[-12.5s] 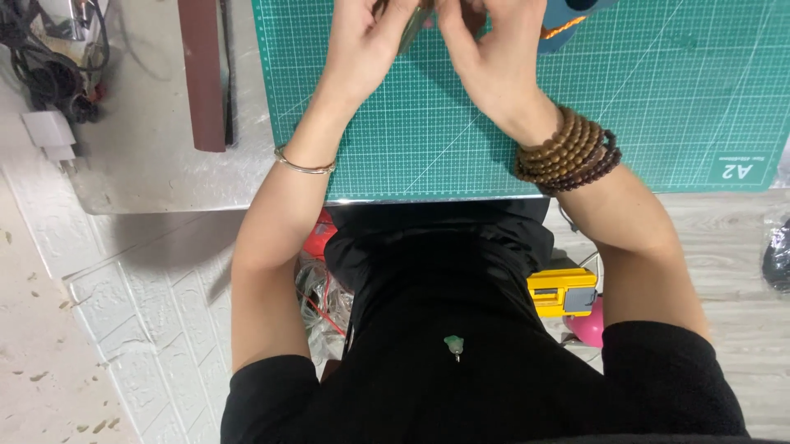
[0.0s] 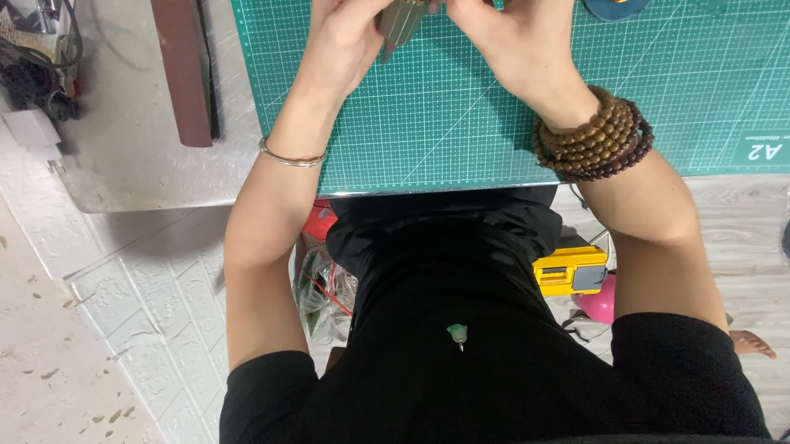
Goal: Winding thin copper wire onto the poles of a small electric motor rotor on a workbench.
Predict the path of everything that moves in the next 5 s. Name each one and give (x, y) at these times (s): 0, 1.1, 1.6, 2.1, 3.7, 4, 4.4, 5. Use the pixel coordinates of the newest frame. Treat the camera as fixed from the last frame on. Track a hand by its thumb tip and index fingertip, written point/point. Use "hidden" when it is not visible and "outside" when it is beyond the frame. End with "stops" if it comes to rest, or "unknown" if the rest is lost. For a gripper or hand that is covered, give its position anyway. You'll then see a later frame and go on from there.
small motor rotor with copper commutator: hidden hidden hidden hidden hidden (401, 16) outside (401, 9)

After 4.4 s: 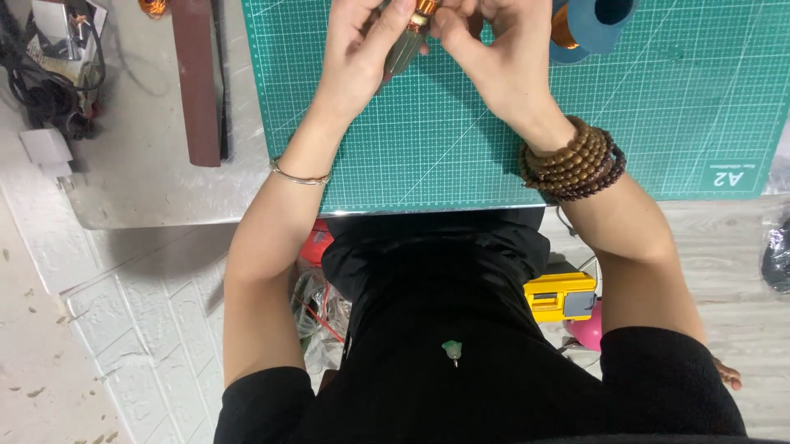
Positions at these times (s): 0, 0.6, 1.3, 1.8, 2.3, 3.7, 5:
small motor rotor with copper commutator: (411, 37) (404, 49) (403, 51) (403, 55) (409, 44) (417, 38) (429, 27)
left hand: (410, 4)/outside (416, 15)/(430, 10) (408, 14)/(422, 13) (415, 19)/(426, 14) (411, 11)/outside (410, 6)/outside (421, 3)/outside
right hand: (435, 7)/(448, 34) (434, 6)/(447, 40) (434, 8)/(437, 28) (431, 10)/(434, 30) (435, 10)/(443, 19) (443, 2)/outside (451, 8)/(466, 20)

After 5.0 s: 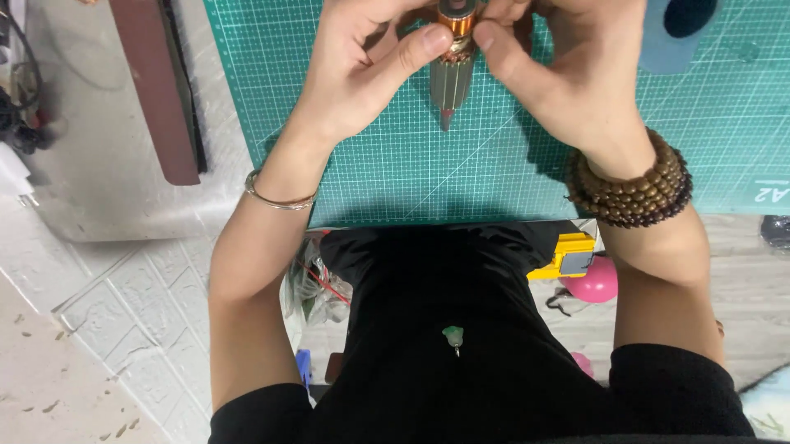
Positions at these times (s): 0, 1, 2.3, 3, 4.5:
small motor rotor with copper commutator: (454, 62) (450, 35) (444, 46) (441, 41) (430, 40)
left hand: (447, 35)/(471, 7) (461, 23)/outside (441, 10)/outside (438, 7)/outside (433, 19)/outside
right hand: (481, 17)/(500, 35) (484, 5)/(494, 24) (477, 2)/(488, 30) outside/(495, 26) (474, 13)/(492, 28)

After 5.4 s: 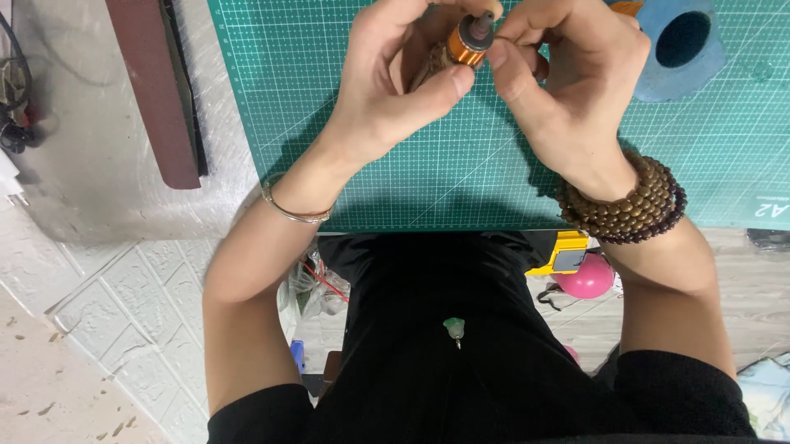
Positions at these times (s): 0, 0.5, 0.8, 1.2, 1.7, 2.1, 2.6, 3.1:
thin copper wire strand: (496, 38) (499, 38) (503, 36) (487, 53) (490, 67) (487, 69) (482, 67) hidden
left hand: (478, 69)/(484, 4) (461, 44)/(484, 4) (458, 35)/(482, 12) (465, 60)/(474, 32) (465, 65)/(474, 37) (458, 65)/(467, 35) (457, 76)/(468, 51) (484, 66)/(490, 24)
right hand: (488, 34)/(502, 50) (497, 38)/(509, 52) (494, 35)/(507, 60) (492, 50)/(494, 72) (495, 59)/(509, 76) (493, 61)/(509, 75) (484, 65)/(493, 69) (478, 62)/(488, 70)

